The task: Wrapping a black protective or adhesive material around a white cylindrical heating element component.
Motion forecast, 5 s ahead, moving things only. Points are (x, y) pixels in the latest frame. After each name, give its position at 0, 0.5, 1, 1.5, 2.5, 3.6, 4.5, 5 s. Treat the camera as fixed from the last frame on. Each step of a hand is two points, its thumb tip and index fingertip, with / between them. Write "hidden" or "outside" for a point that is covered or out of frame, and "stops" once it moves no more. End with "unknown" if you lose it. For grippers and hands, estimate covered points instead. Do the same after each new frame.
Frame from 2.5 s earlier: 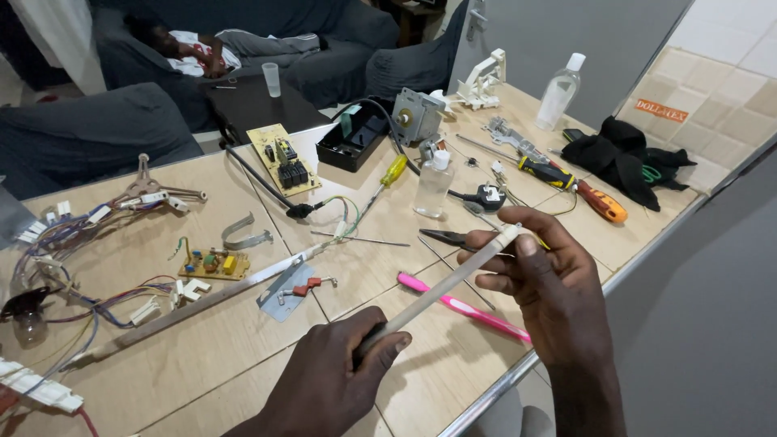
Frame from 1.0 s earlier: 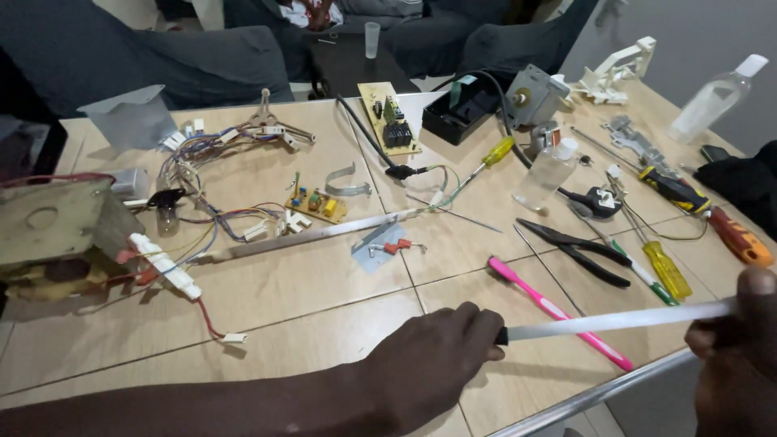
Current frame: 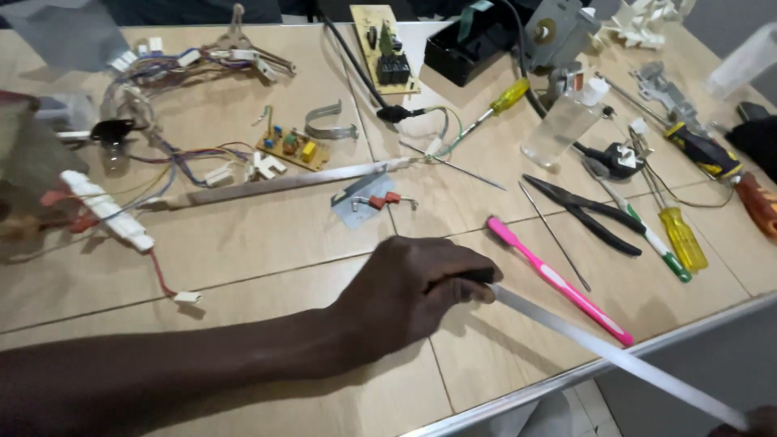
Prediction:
white heating element tube: (613, 354) (556, 371) (611, 227) (355, 82) (351, 109) (358, 114) stops
white heating element tube: (291, 182) (291, 182) (291, 182) (291, 182) (291, 182) (255, 204) (558, 227) (555, 298)
small black cloth: (476, 277) (453, 263) (487, 294) hidden hidden hidden (465, 286) (457, 232)
left hand: (477, 287)/(496, 274) (480, 277)/(485, 273) (496, 293)/(500, 295) (499, 330)/(487, 326) (500, 331)/(492, 336) (513, 366)/(533, 350) (477, 252)/(462, 257) (432, 208)/(451, 203)

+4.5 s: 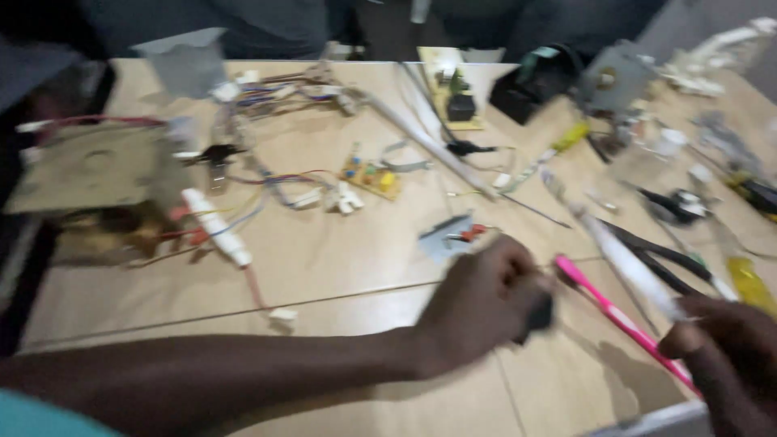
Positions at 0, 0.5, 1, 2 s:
white heating element tube: (625, 261) (624, 334) (609, 348) (601, 346)
small black cloth: (537, 316) (530, 261) (564, 254) (569, 253)
left hand: (551, 282)/(533, 286) (507, 236)/(522, 232) (565, 273)/(550, 235) (586, 255)/(572, 255)
right hand: (681, 328)/(675, 315) (671, 403)/(655, 395) (634, 402)/(620, 402) (630, 402)/(614, 386)

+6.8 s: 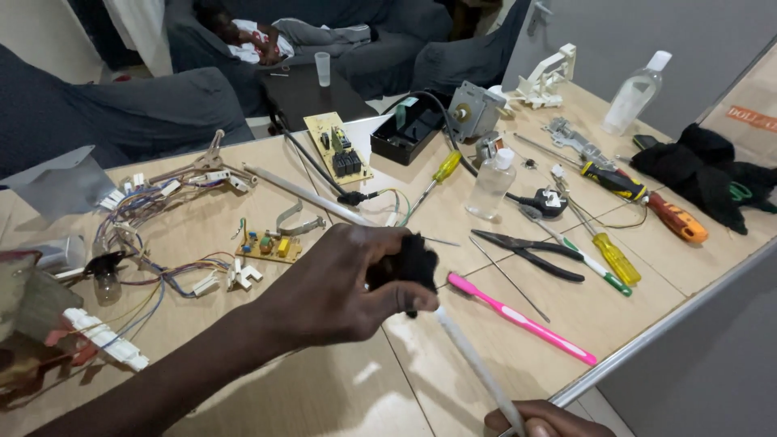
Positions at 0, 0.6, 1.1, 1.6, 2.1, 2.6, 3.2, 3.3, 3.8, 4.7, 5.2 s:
white heating element tube: (474, 362) (474, 355) (486, 325) (494, 324) (420, 340) (426, 329) (457, 333) stops
small black cloth: (410, 267) (397, 270) (397, 245) (391, 236) (411, 249) (415, 259) (412, 273) stops
small clear bottle with white cap: (490, 186) (490, 186) (490, 186) (490, 186) (490, 186) (490, 186) (488, 187) (491, 189) (452, 218) (471, 190) (486, 188)
left hand: (439, 304)/(403, 295) (440, 281)/(445, 273) (388, 220)/(403, 225) (378, 222)/(388, 211) (395, 235)/(397, 234) (396, 263)/(407, 244) (393, 264)/(407, 251) (397, 268)/(401, 250) (393, 266)/(407, 253) stops

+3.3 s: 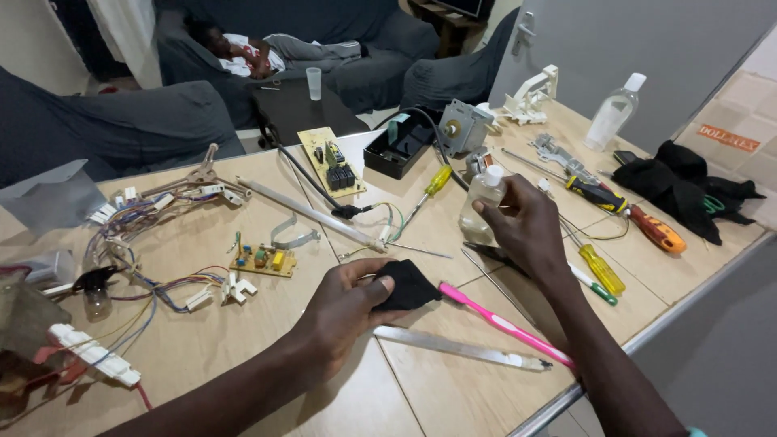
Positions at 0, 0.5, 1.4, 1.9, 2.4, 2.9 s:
white heating element tube: (452, 347) (452, 347) (452, 347) (452, 347) (420, 338) (506, 330)
small black cloth: (407, 285) (402, 283) (404, 282) (407, 284) (397, 265) (380, 244)
small clear bottle with white cap: (482, 204) (446, 233) (463, 206) (477, 203) stops
left hand: (391, 281)/(395, 264) (387, 280)/(401, 267) (387, 280)/(401, 267) (389, 279)/(401, 266) (380, 261)/(388, 242) (360, 243)/(368, 221)
right hand: (476, 204)/(492, 195) (445, 246)/(429, 217) (461, 220)/(469, 185) (471, 218)/(495, 184) (443, 357)/(441, 340) (549, 380)/(549, 370)

